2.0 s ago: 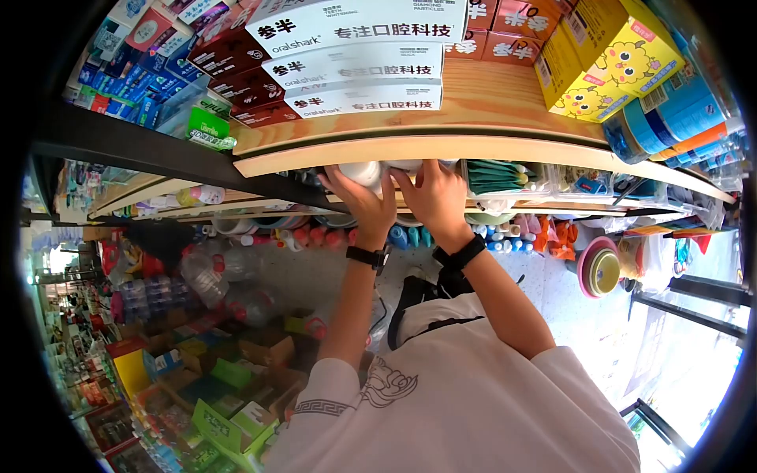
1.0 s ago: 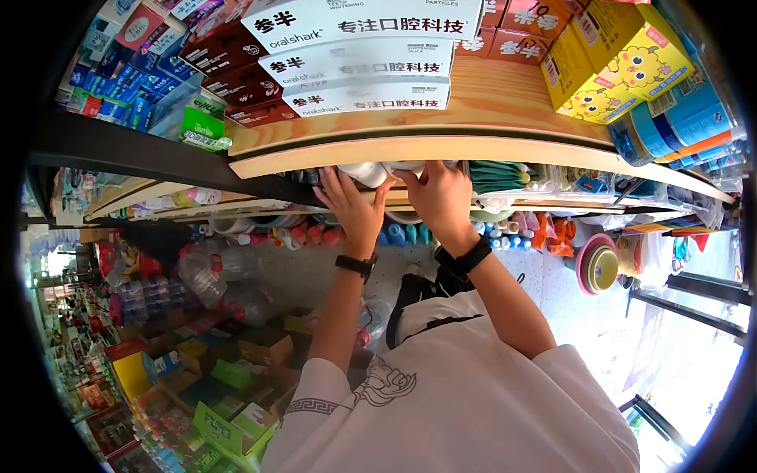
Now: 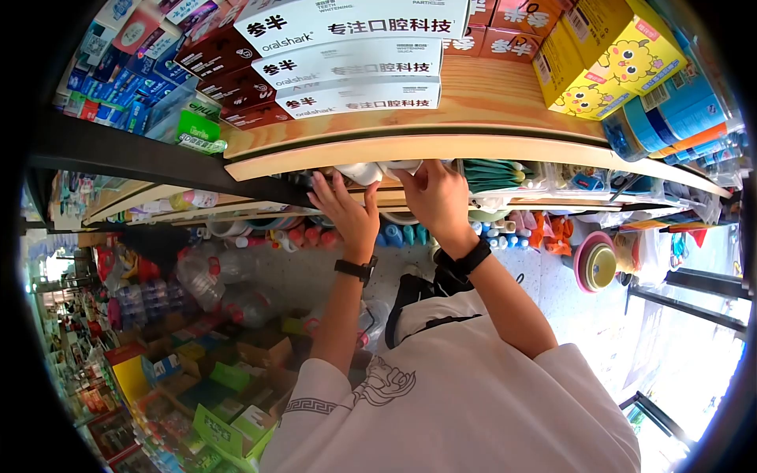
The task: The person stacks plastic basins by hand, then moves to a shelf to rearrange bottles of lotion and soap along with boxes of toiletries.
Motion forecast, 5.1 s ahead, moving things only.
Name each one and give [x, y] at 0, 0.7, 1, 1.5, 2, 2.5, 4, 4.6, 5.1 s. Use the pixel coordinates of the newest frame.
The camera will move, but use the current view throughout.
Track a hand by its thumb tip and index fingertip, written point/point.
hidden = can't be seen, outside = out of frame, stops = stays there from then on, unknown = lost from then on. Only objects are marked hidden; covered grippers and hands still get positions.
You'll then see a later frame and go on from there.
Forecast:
left hand: [377, 181]/[334, 168] [382, 197]/[338, 186] [392, 251]/[374, 232] [412, 293]/[401, 283] [394, 290]/[384, 282] [359, 237]/[340, 226] [393, 154]/[381, 148] [396, 159]/[381, 145] [408, 160]/[384, 139]
right hand: [398, 169]/[418, 167] [416, 198]/[424, 172] [426, 250]/[424, 233] [420, 255]/[413, 246] [400, 120]/[397, 87] [394, 97]/[400, 80] [443, 123]/[435, 96] [437, 156]/[423, 118] [445, 150]/[423, 121]

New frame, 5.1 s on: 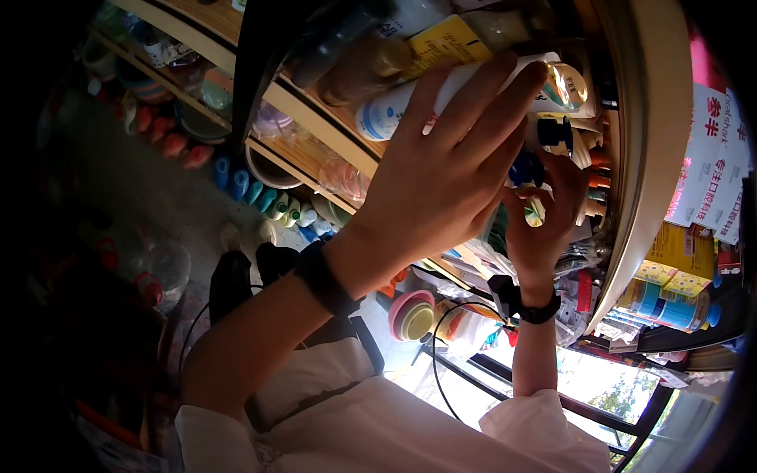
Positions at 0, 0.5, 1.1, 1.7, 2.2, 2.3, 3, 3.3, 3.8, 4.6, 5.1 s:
tall white lotion bottle: [426, 98] [438, 95] [446, 93] [423, 101] [418, 91] stops
left hand: [499, 171]/[514, 126] [477, 170]/[519, 126] [484, 166]/[515, 120] [483, 145]/[508, 129] [488, 156]/[548, 146] [479, 172]/[524, 148] [244, 17]/[249, 3] [256, 5]/outside [262, 14]/outside [253, 15]/outside [253, 18]/outside
right hand: [504, 185]/[536, 149] [493, 178]/[537, 150] [491, 175]/[539, 150] [494, 175]/[541, 148] [516, 189]/[562, 170] [512, 212]/[548, 199] [380, 119]/[416, 56] [372, 58]/[404, 22] [366, 24]/outside [331, 11]/outside [326, 11]/outside

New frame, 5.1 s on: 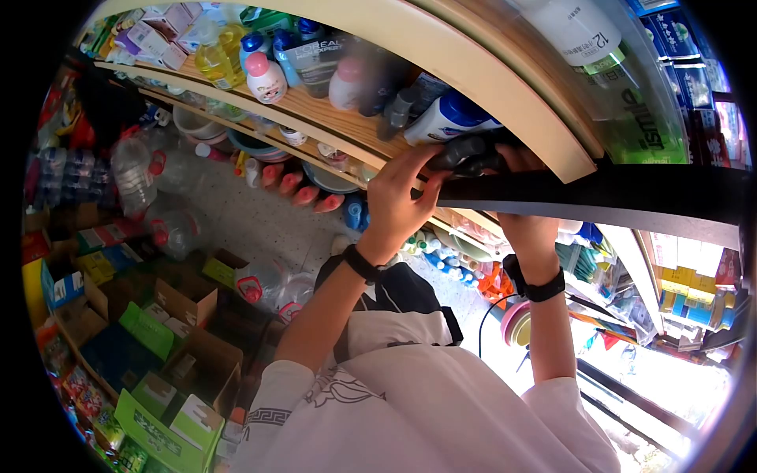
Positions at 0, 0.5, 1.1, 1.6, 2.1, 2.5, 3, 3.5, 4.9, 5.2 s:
left hand: [439, 170]/[438, 147] [433, 204]/[442, 194] [480, 226]/[481, 201] [482, 222]/[484, 191] [473, 215]/[486, 190] [470, 219]/[484, 196] [494, 225]/[510, 208] [491, 217]/[511, 205] [514, 237]/[528, 226] [513, 236]/[527, 225]
right hand: [488, 178]/[498, 152] [505, 194]/[509, 183] [511, 202]/[510, 193] [509, 203]/[512, 189] [534, 212]/[536, 192] [526, 204]/[522, 190] [526, 208]/[523, 190] [556, 227]/[567, 204] [553, 225]/[565, 202] [554, 232]/[562, 208]

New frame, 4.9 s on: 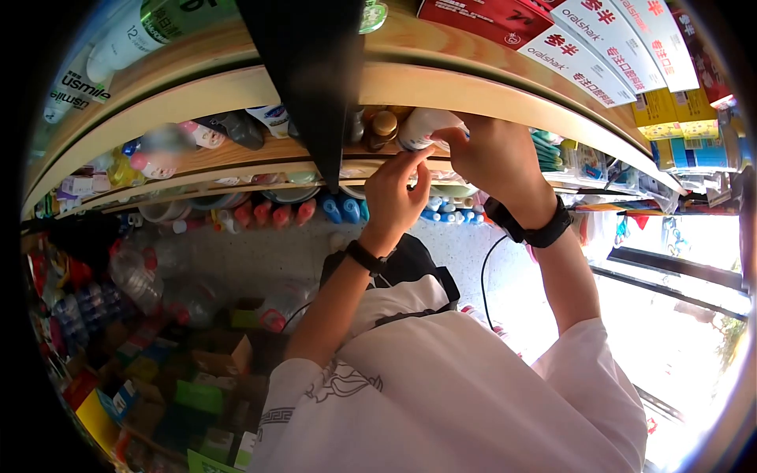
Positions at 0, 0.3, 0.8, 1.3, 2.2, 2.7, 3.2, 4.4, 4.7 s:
left hand: [426, 163]/[432, 145] [425, 163]/[432, 145] [426, 165]/[435, 142] [435, 166]/[444, 145] [428, 165]/[437, 142] [429, 165]/[439, 143] [441, 173]/[453, 155] [457, 164]/[460, 143] [455, 162]/[459, 141]
right hand: [444, 130]/[438, 99] [449, 137]/[436, 106] [496, 132]/[503, 109] [485, 125]/[491, 99] [486, 121]/[489, 95] [477, 118]/[487, 102] [479, 119]/[482, 105] [499, 119]/[501, 101] [520, 122]/[525, 103]

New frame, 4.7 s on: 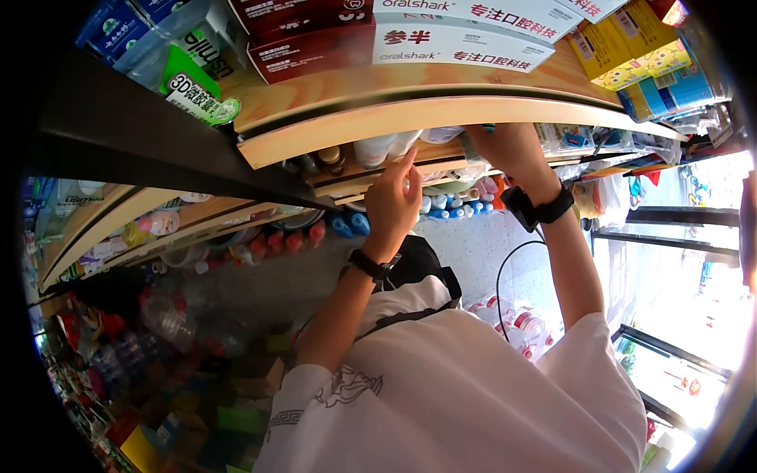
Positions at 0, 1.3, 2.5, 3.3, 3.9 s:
white soap bottle with blue pump: [441, 134] [437, 138] [428, 128] [432, 124] [431, 121]
left hand: [416, 167]/[416, 146] [437, 172]/[439, 164] [434, 169]/[447, 152] stops
right hand: [462, 113]/[462, 92] [435, 130]/[460, 110] [454, 78]/[448, 52] [454, 87]/[441, 66] [466, 84]/[458, 68]

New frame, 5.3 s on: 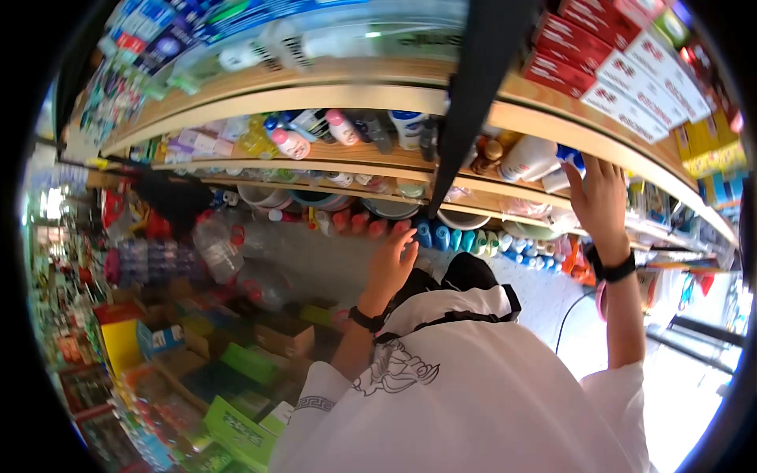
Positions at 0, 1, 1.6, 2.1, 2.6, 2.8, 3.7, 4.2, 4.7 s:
yellow pump bottle: [257, 137] [257, 137] [251, 138] [248, 138] [249, 139] [246, 139] [224, 134] [224, 134] hidden
left hand: [416, 243]/[414, 229] [323, 230]/[327, 225] [268, 152]/[239, 142] [270, 147]/[247, 133] [270, 150]/[248, 135] [269, 151]/[246, 133] [271, 150]/[264, 140] [279, 132]/[273, 115] [271, 134]/[272, 111]
right hand: [572, 161]/[579, 140] [429, 254]/[412, 249] [293, 191]/[285, 187] [281, 175]/[274, 167] [284, 158]/[277, 128] [286, 154]/[283, 134] [288, 148]/[292, 130] stops

